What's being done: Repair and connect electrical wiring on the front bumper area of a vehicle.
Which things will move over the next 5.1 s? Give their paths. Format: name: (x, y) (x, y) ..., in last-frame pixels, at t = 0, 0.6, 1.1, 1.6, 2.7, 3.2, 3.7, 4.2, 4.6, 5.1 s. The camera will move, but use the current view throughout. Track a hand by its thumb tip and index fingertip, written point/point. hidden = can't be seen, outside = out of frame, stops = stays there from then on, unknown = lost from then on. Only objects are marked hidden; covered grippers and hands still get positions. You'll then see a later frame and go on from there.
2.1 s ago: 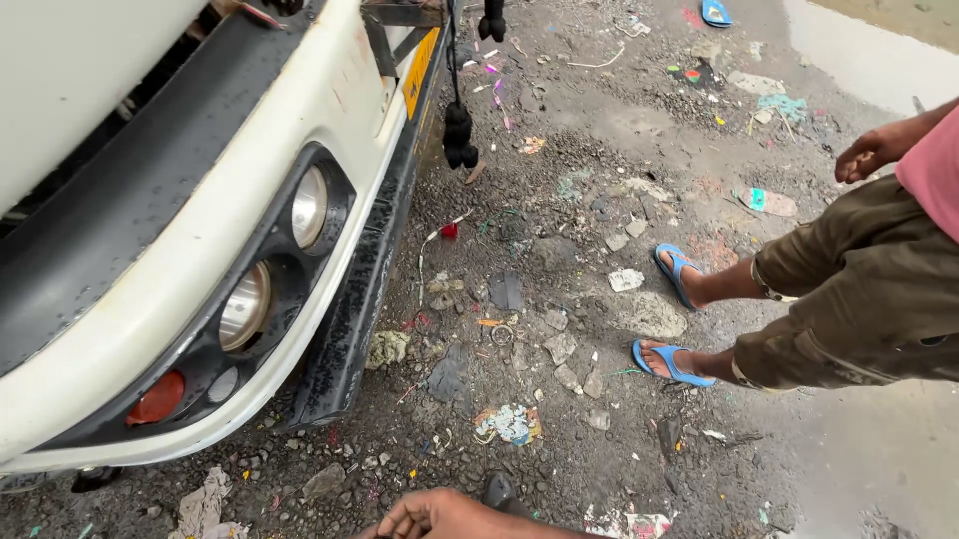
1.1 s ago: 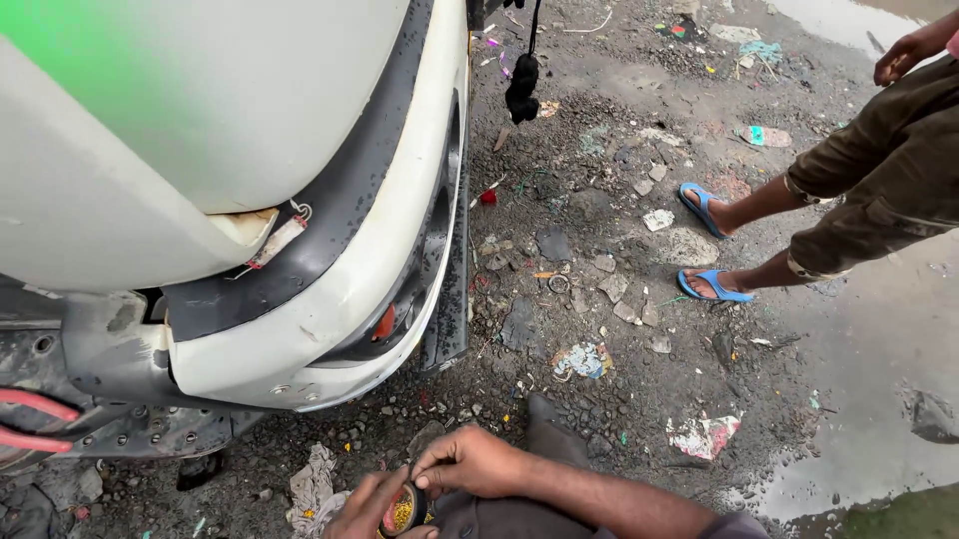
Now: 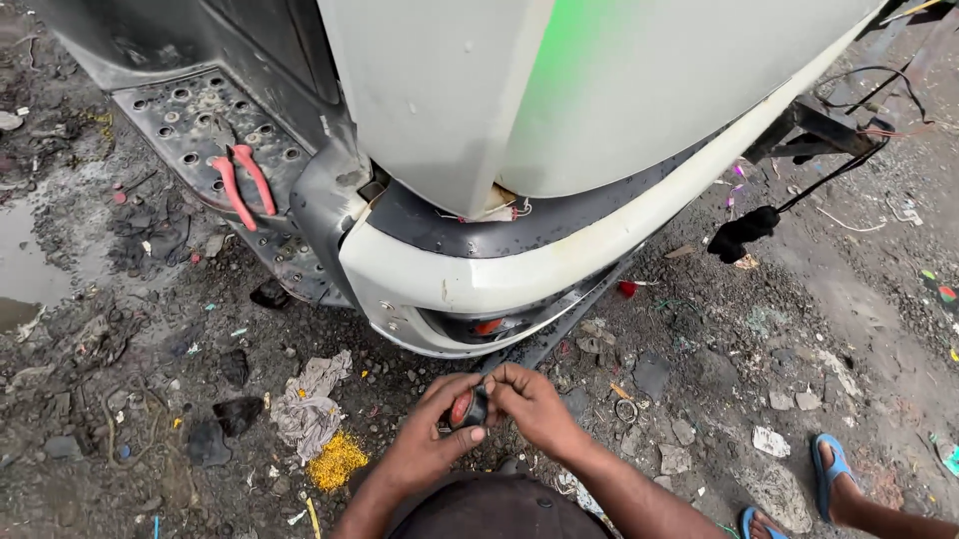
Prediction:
black electrical tape roll with red core: (468, 409) (405, 384) (404, 315) (421, 240) (409, 240) (427, 230) (423, 217) (427, 218) (429, 227) (441, 209)
thin wire bundle with white connector: (498, 211) (498, 211) (498, 211) (458, 210) (453, 218) (447, 212) (442, 206) (436, 200) (426, 194) hidden
left hand: (484, 435)/(478, 380) (406, 409)/(416, 355) (408, 340)/(414, 293) (431, 264)/(425, 215) (430, 255)/(405, 223) (444, 250)/(428, 226) (455, 241)/(443, 220) (450, 244)/(438, 225) (445, 245)/(433, 245) (465, 228)/(417, 165)
right hand: (491, 388)/(487, 398) (440, 365)/(428, 373) (459, 274)/(464, 263) (441, 217)/(460, 202) (465, 233)/(455, 216) (465, 225)/(455, 215) (463, 213)/(458, 203) (457, 214)/(454, 202) (457, 218)/(451, 204) (465, 204)/(466, 179)

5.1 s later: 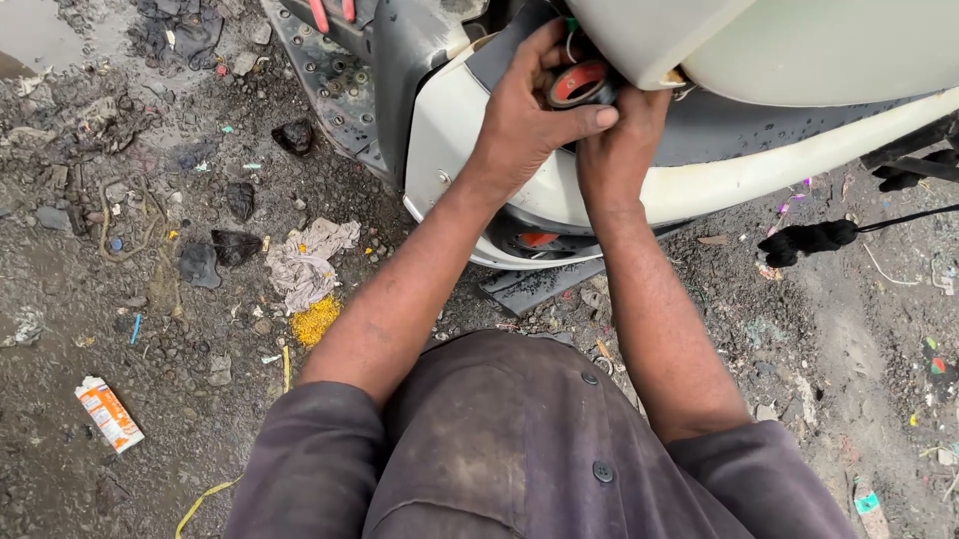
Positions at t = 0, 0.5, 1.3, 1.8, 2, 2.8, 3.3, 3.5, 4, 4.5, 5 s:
black electrical tape roll with red core: (580, 84) (601, 67) (629, 72) (625, 75) (623, 63) (591, 60) hidden hidden hidden hidden hidden
thin wire bundle with white connector: hidden hidden hidden hidden hidden (610, 76) (635, 105) (635, 110) (619, 85) (620, 86) (637, 115)
left hand: (607, 117)/(569, 16) (652, 96)/(582, 37) (678, 124)/(612, 20) (640, 109)/(610, 34) (637, 94)/(609, 31) (624, 83)/(598, 54) (629, 78)/(621, 63) (623, 80)/(619, 64) (634, 62)/(624, 38) (613, 51)/(626, 27) (615, 82)/(626, 58)
right hand: (595, 92)/(610, 60) (614, 81)/(638, 60) (666, 97)/(692, 67) (625, 86)/(647, 60) (621, 85)/(636, 69) (625, 103)/(622, 93) (623, 95)/(624, 91) (621, 96)/(619, 92) (607, 78)/(599, 68) (642, 60)/(614, 64) (655, 104)/(649, 105)

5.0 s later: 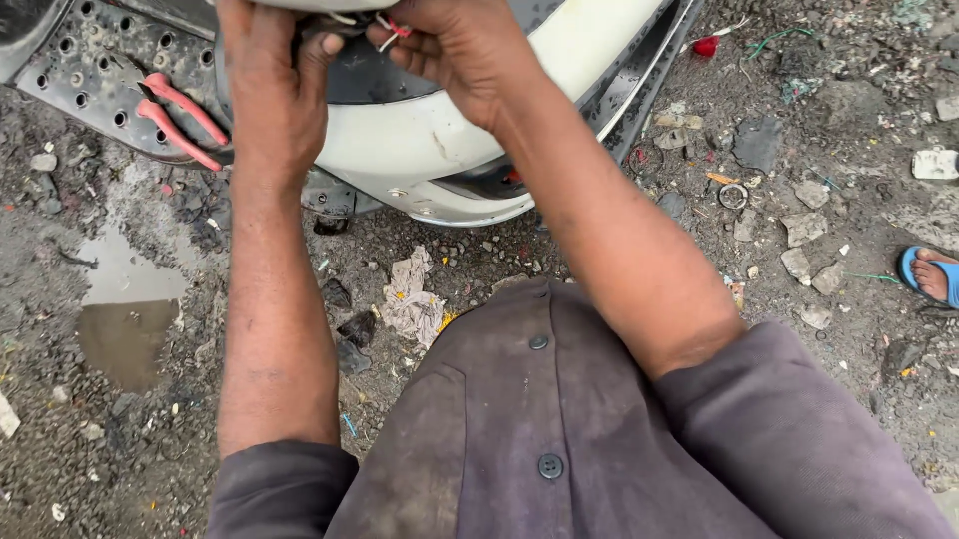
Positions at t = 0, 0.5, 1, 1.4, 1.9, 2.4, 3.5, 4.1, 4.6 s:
black electrical tape roll with red core: hidden hidden hidden (336, 65) (345, 55) hidden (322, 103) (354, 130) (361, 127)
thin wire bundle with white connector: (390, 28) (385, 52) (382, 44) hidden hidden hidden (368, 66) stops
left hand: (328, 33)/(307, 4) (337, 70)/(321, 46) (343, 67)/(324, 40) (371, 94)/(354, 92) (365, 68)/(334, 44) (345, 31)/(346, 59) (357, 71)/(332, 98) (342, 57)/(335, 84) (345, 53)/(338, 68)
right hand: outside/(395, 4) (393, 30)/(390, 22) (393, 15)/(393, 9) (372, 21)/(374, 20) (368, 49)/(362, 45) (387, 33)/(374, 39) (377, 66)/(372, 54) (373, 90)/(361, 60) (370, 96)/(362, 78)

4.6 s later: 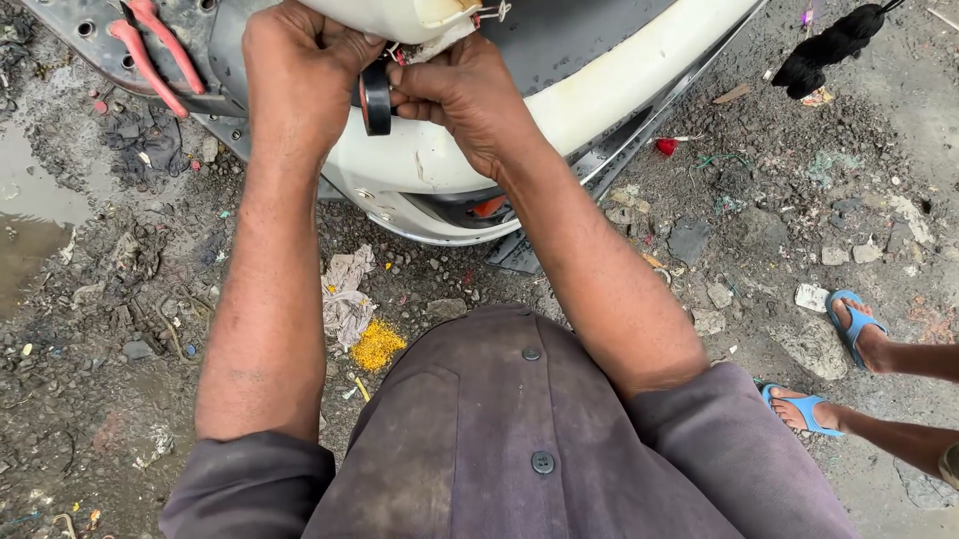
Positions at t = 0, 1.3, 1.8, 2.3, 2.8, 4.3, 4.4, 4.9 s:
black electrical tape roll with red core: (375, 100) (406, 66) (387, 50) hidden hidden (355, 96) (357, 98) (359, 121)
thin wire bundle with white connector: (402, 52) (356, 35) (349, 40) (381, 57) (381, 62) hidden hidden hidden
left hand: (383, 26)/(369, 37) (363, 44)/(370, 54) (366, 60)/(353, 48) (368, 66)/(360, 41) (400, 73)/(366, 42) (371, 122)/(355, 128) (368, 122)/(355, 130) (359, 101)/(357, 94)
right hand: (395, 76)/(391, 56) (424, 47)/(418, 11) (395, 68)/(414, 15) (404, 42)/(420, 24) (409, 62)/(418, 47) (375, 87)/(380, 48) (370, 81)/(374, 43) (353, 75)/(367, 50)

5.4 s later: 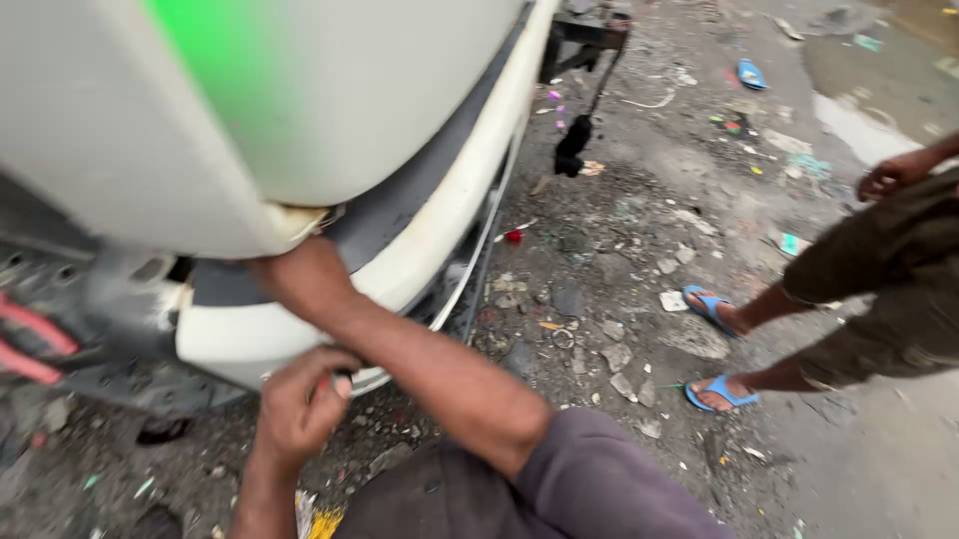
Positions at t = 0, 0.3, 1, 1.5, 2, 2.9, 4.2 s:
black electrical tape roll with red core: (330, 386) (182, 384) (185, 396) (223, 327) (263, 255) (278, 255) (262, 223)
thin wire bundle with white connector: hidden hidden (260, 218) (257, 208) (292, 211) (317, 217) (364, 212)
left hand: (329, 379)/(338, 360) (169, 363)/(188, 346) (174, 366)/(183, 355) (262, 212)/(252, 203) (270, 207)/(278, 207) (284, 205)/(296, 200) (273, 224)/(255, 212)
right hand: (247, 253)/(247, 237) (252, 270)/(265, 237) (277, 229)/(273, 219) (292, 234)/(272, 215) (306, 204)/(306, 216) (316, 238)/(304, 227) (362, 222)/(354, 223)

